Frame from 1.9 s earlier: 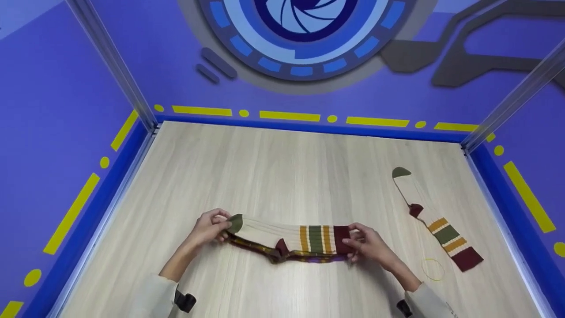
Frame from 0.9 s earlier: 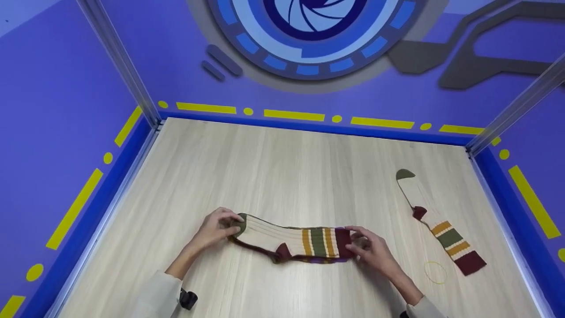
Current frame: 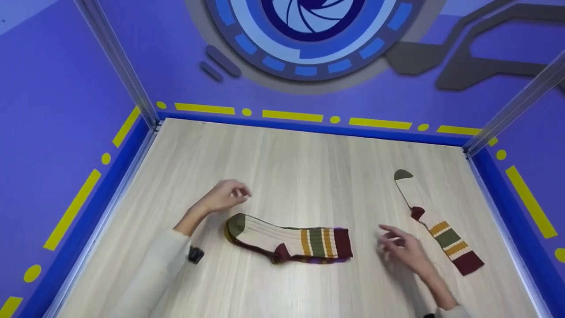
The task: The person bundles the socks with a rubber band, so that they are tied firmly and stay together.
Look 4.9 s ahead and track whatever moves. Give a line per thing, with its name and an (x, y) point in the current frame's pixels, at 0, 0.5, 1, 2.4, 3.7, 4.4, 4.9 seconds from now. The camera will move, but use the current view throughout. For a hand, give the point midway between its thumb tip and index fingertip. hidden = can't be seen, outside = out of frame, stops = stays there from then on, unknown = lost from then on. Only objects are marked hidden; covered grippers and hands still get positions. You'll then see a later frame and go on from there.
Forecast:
cream striped sock: (430, 217) (430, 217) (430, 217) (381, 206) (336, 204) (337, 207) (339, 200)
left hand: (253, 201) (347, 172) (410, 193) (360, 191) (294, 183) (297, 197) (296, 183)
right hand: (383, 235) (458, 236) (480, 262) (433, 229) (388, 220) (387, 211) (393, 207)

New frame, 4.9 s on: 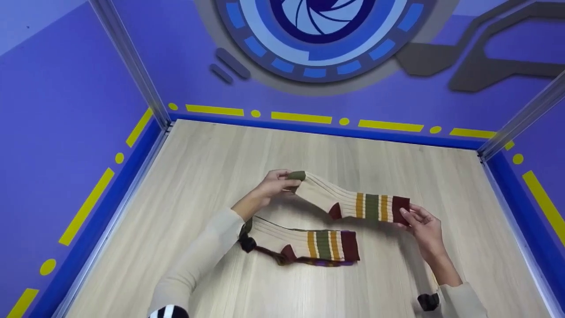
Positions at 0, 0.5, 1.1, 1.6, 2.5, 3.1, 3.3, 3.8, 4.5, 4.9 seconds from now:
cream striped sock: (346, 203) (325, 215) (300, 233) (294, 242) (297, 242) (299, 238) (304, 227) (310, 214) (310, 214) (314, 217)
stack of colorful socks: (296, 261) (296, 261) (296, 261) (296, 261) (295, 260) (297, 255) (302, 245) (308, 232) stops
left hand: (303, 185) (274, 192) (250, 208) (245, 221) (249, 225) (255, 223) (260, 216) (266, 202) (310, 198) (333, 204)
right hand: (402, 211) (387, 219) (360, 236) (352, 245) (352, 241) (347, 235) (353, 223) (360, 212) (355, 221) (353, 214)

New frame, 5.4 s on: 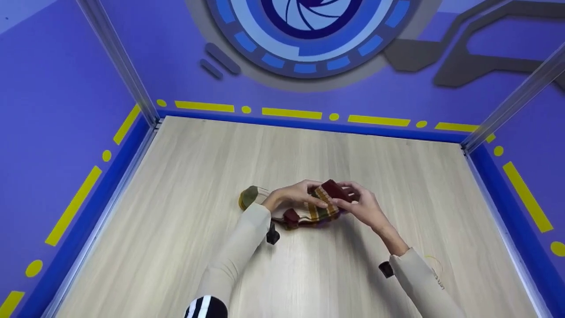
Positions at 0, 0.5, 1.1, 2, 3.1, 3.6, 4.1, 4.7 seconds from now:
yellow rubber band: (433, 264) (433, 264) (433, 264) (430, 262) (408, 243) (403, 220) (383, 213) (358, 219)
right hand: (338, 197) (345, 200) (401, 220) (432, 256) (407, 244) (401, 217) (378, 213) (354, 220)

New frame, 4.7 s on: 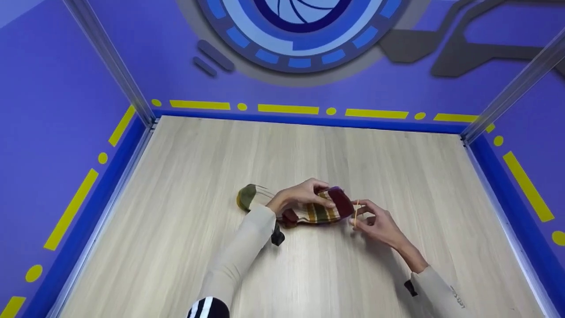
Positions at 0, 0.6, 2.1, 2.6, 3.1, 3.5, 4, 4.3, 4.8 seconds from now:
cream striped sock: (301, 211) (301, 212) (300, 217) (300, 217) (300, 216) (284, 207) stops
yellow rubber band: (356, 215) (344, 206) (343, 206) (338, 205) (346, 206) (346, 204) (344, 203) (341, 204) (330, 205)
left hand: (338, 204) (337, 201) (329, 211) (327, 208) (331, 202) (347, 206) (347, 207) (345, 208) (321, 207)
right hand: (353, 215) (341, 206) (337, 210) (334, 205) (345, 210) (345, 208) (343, 209) (345, 210) (348, 211)

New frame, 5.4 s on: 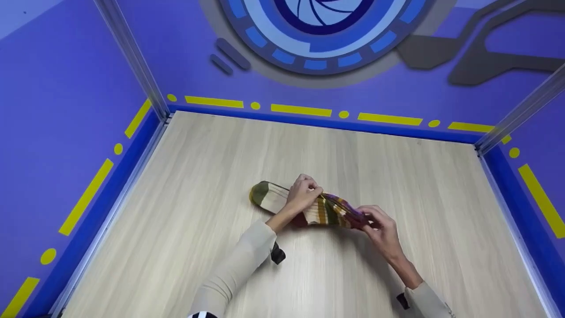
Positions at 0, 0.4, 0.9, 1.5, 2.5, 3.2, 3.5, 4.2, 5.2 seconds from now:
cream striped sock: (311, 213) (314, 218) (314, 218) (303, 205) (285, 205) (284, 203) (306, 209) (305, 206) (305, 203)
yellow rubber band: (329, 201) (333, 208) (338, 211) (324, 190) (332, 209) (327, 215) (330, 208) stops
left hand: (322, 196) (328, 208) (341, 206) (325, 182) (336, 214) (326, 217) (305, 205) (275, 199) (266, 191)
right hand: (359, 219) (361, 212) (357, 210) (356, 220) (346, 202) (351, 203) (359, 204) (340, 211) (345, 214)

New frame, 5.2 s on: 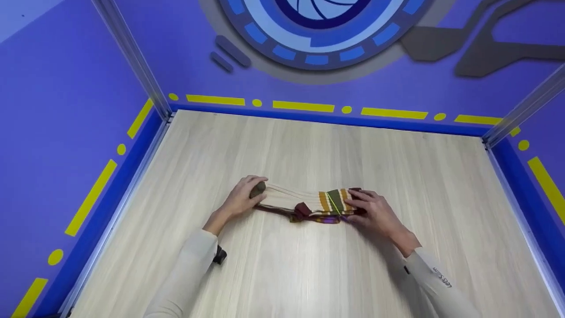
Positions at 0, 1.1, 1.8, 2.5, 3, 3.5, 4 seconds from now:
cream striped sock: (308, 201) (311, 198) (314, 197) (303, 195) (302, 195) (295, 193) (314, 197)
stack of colorful socks: (307, 218) (310, 216) (312, 214) (293, 208) (292, 208) (284, 204) (313, 214)
yellow rubber band: (334, 203) (341, 199) (341, 197) (349, 203) (346, 201) (334, 199) (335, 199)
left hand: (269, 189) (264, 191) (271, 183) (351, 208) (347, 210) (332, 210) (273, 191)
right hand: (349, 211) (362, 206) (361, 207) (360, 204) (360, 204) (359, 207) (360, 210)

